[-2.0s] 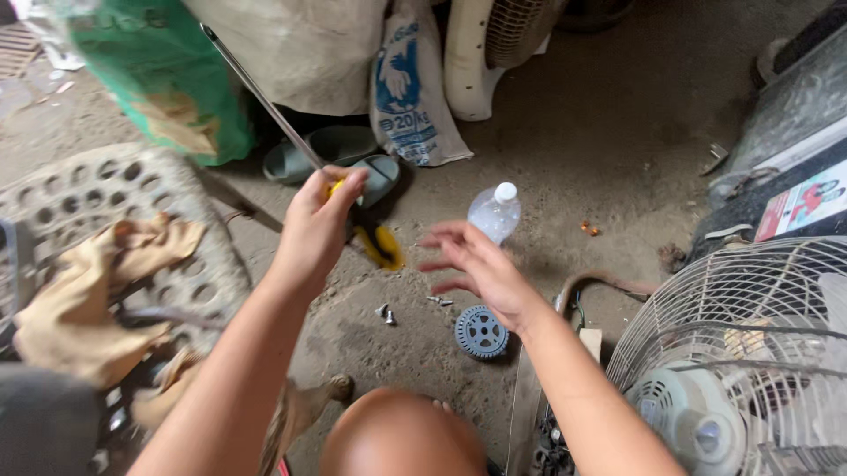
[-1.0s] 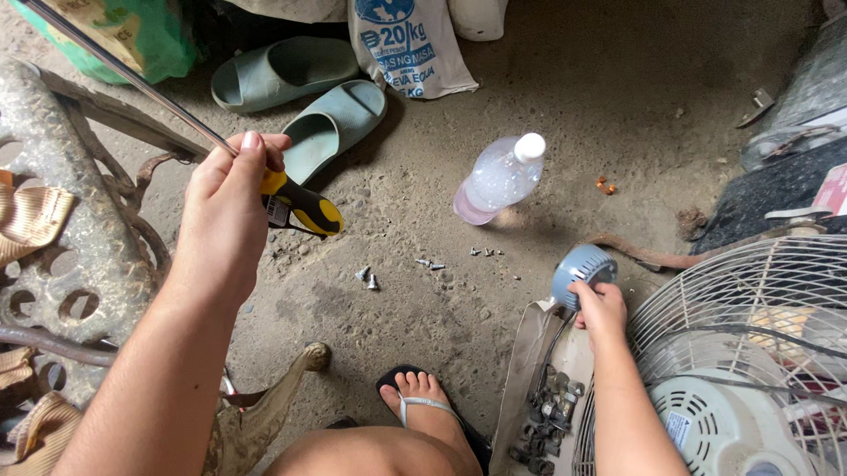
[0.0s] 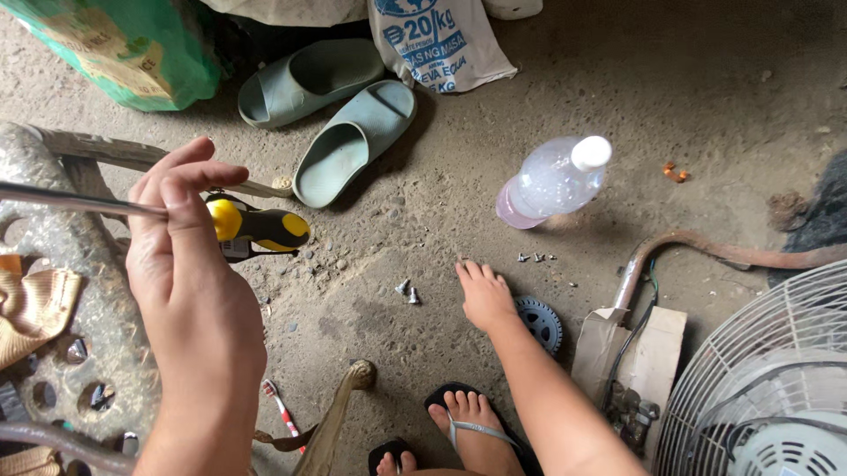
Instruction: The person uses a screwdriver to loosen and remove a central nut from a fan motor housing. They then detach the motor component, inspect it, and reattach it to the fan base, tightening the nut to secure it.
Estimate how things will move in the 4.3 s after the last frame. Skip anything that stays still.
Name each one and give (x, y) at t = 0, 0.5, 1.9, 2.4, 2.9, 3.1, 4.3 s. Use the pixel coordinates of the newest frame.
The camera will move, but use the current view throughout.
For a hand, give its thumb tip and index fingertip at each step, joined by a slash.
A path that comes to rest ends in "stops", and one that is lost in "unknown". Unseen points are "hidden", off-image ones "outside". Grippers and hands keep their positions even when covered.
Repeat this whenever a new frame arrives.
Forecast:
yellow and black screwdriver: (205, 217) (225, 201) (200, 423) hidden hidden hidden hidden
left hand: (167, 181)/(239, 176) (163, 163)/(236, 161) (161, 418)/(263, 348) unknown
right hand: (472, 300)/(461, 266) (509, 285)/(530, 245) (464, 365)/(460, 325) unknown

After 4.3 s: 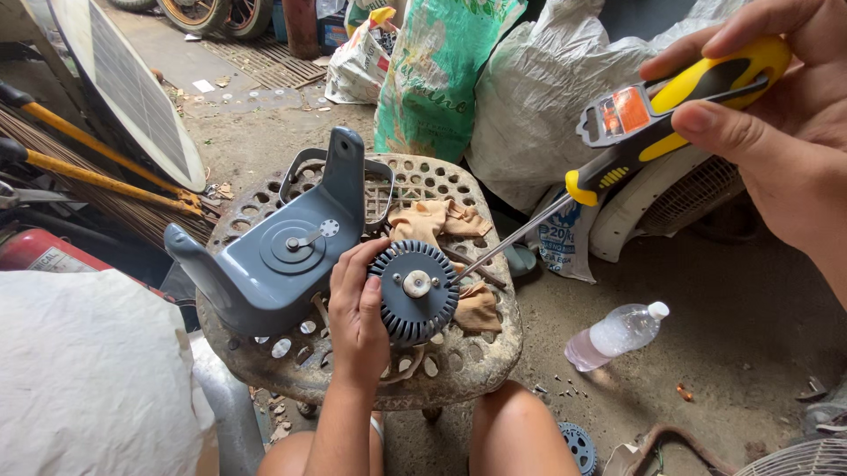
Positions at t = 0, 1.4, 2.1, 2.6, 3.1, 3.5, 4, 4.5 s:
yellow and black screwdriver: (589, 182) (592, 193) (550, 190) (533, 130) (485, 110) (484, 115) (463, 112) (482, 120)
blue vented motor housing: (414, 291) (425, 290) (421, 291) (420, 276) (424, 269) (422, 269) (419, 273) (415, 269)
small silver screw: (435, 282) (448, 280) (442, 277) (438, 250) (439, 241) (437, 240) stops
left hand: (375, 280)/(383, 244) (409, 269)/(398, 244) (396, 262)/(392, 245) (392, 238)/(395, 221) (402, 235)/(402, 226) (404, 230)/(393, 214) (405, 223)/(388, 230) (395, 218)/(374, 219)
right hand: (679, 116)/(692, 57) (688, 178)/(653, 135) (635, 163)/(588, 119) (551, 30)/outside (493, 28)/outside (495, 3)/outside outside outside

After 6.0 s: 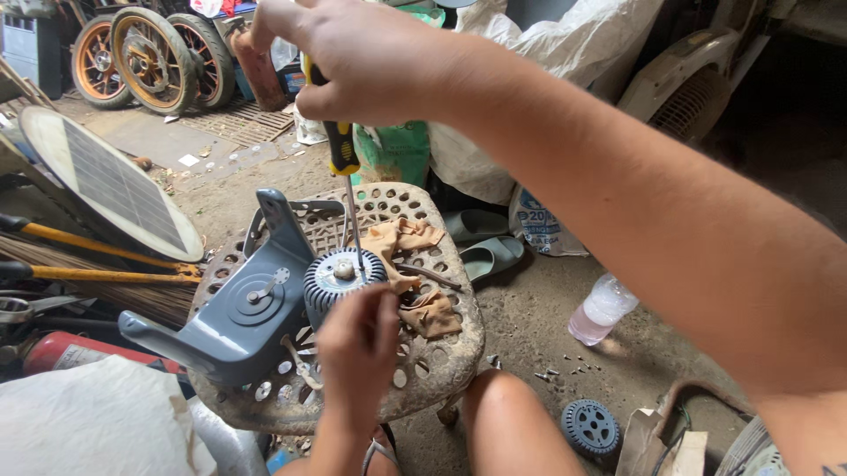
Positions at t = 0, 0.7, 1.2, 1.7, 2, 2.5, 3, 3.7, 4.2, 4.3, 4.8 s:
yellow and black screwdriver: (345, 165) (346, 158) (370, 162) (412, 121) (465, 129) (496, 154) (498, 156) (470, 149) (463, 145) (463, 145) (407, 130)
blue vented motor housing: (344, 284) (344, 284) (344, 284) (366, 309) (370, 306) (365, 308) stops
left hand: (391, 299)/(387, 288) (370, 209)/(363, 202) (374, 251)/(375, 235) (365, 266)/(365, 261) (372, 258)/(363, 254) (376, 257)/(363, 249) (369, 263)/(361, 247) (339, 264)/(332, 259) (325, 264)/(336, 252) (326, 264)/(336, 253) (331, 281)/(332, 266)
right hand: (305, 92)/(266, 43) (326, 166)/(345, 85) (355, 180)/(352, 181) (397, 132)/(381, 135) (449, 138)/(432, 144) (480, 163)/(462, 171) (481, 165)/(461, 173) (450, 158)/(450, 124) (442, 153)/(441, 121) (442, 154)/(441, 122) (399, 127)/(388, 122)

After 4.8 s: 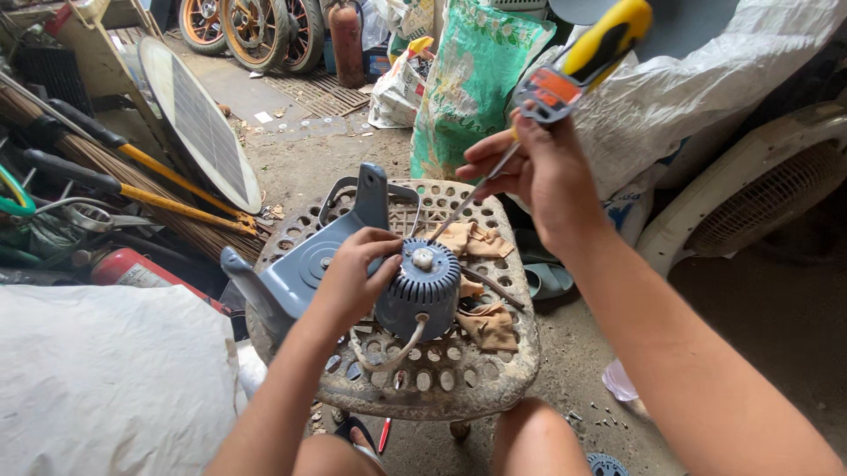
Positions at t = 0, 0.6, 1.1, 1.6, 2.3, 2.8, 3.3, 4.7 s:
yellow and black screwdriver: (532, 124) (455, 129) (432, 135) (411, 129) (394, 137) (410, 138) (392, 136) (403, 138)
small silver screw: hidden (394, 250) (392, 248) (390, 245) (393, 260) (381, 259) (371, 255) hidden
left hand: (400, 258)/(403, 243) (382, 254)/(390, 244) (405, 238)/(405, 226) (400, 233)/(404, 227) (424, 283)/(392, 244) (419, 284)/(384, 243) (420, 283)/(383, 241) (409, 281)/(397, 245)
right hand: (526, 119)/(512, 112) (447, 123)/(443, 119) (416, 127)/(424, 111) (424, 32)/(424, 16) (362, 66)/(365, 24) (404, 59)/(395, 26) (409, 46)/(377, 17) (383, 64)/(370, 12)

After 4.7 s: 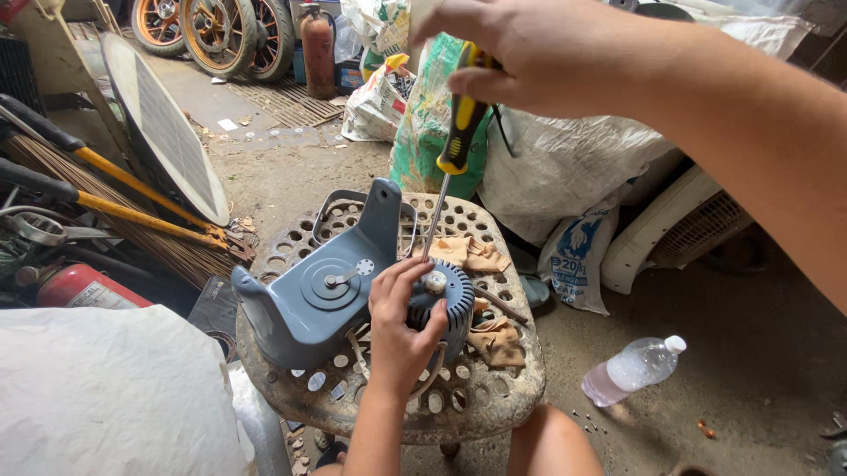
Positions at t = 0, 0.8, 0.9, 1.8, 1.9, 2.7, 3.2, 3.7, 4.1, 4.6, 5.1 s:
yellow and black screwdriver: (453, 161) (600, 168) (618, 169) (599, 301) (596, 301) (595, 288) (560, 284) (499, 292) (501, 281) stops
blue vented motor housing: (439, 304) (453, 301) (455, 302) (364, 273) (367, 273) (379, 272) (474, 292) (451, 288) (451, 283) (452, 288) (426, 302)
blue U-shaped fan base: (320, 288) (320, 288) (320, 288) (283, 312) (284, 315) (295, 313) (370, 300) (350, 277) (350, 274) (380, 255) (366, 262)
left hand: (440, 305)/(429, 268) (474, 323)/(428, 270) (475, 322)/(432, 269) (298, 274)/(334, 239) (304, 272)/(338, 239) (324, 265)/(353, 238) (503, 316)/(453, 279) (492, 313)/(431, 277) (481, 317)/(424, 272) (478, 325)/(422, 281) (374, 333)/(365, 319)

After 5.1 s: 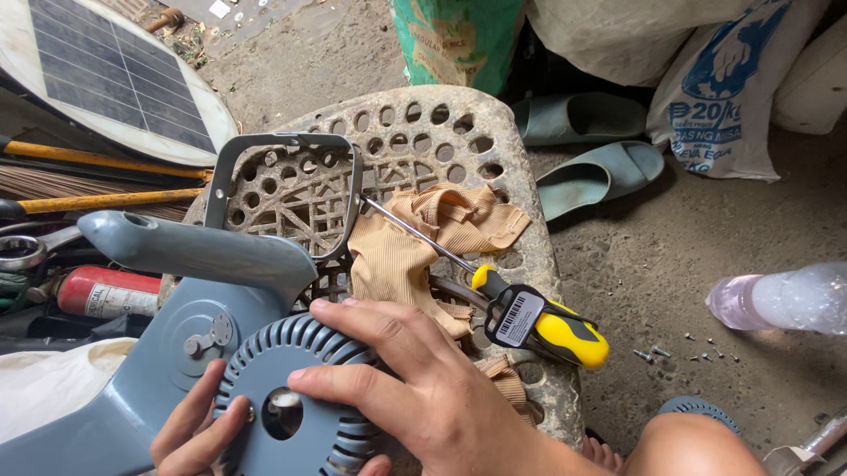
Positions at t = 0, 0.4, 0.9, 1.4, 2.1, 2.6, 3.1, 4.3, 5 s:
blue vented motor housing: (298, 401) (299, 401) (291, 401) (291, 392) (292, 388) (287, 390) (299, 398) (231, 446) (204, 472)
blue U-shaped fan base: (159, 357) (161, 356) (162, 354) (167, 351) (169, 348) (162, 351) (166, 352) (61, 429) (102, 399)
small silver screw: (249, 414) (250, 418) (242, 417) (243, 402) (246, 384) (242, 390) hidden (212, 420) (189, 442)
left hand: (257, 424)/(237, 407) (243, 437)/(241, 414) (214, 446)/(228, 418) (219, 421)/(224, 397) (225, 404)/(230, 377) (228, 411)/(232, 384) (233, 428)/(230, 415) outside/(168, 384) outside/(129, 407)
right hand: (333, 466)/(303, 376) (343, 455)/(307, 379) (320, 459)/(297, 367) (301, 449)/(295, 352) (321, 375)/(298, 315) (322, 362)/(294, 329) (329, 411)/(301, 350) (226, 458)/(204, 428) outside/(174, 444)

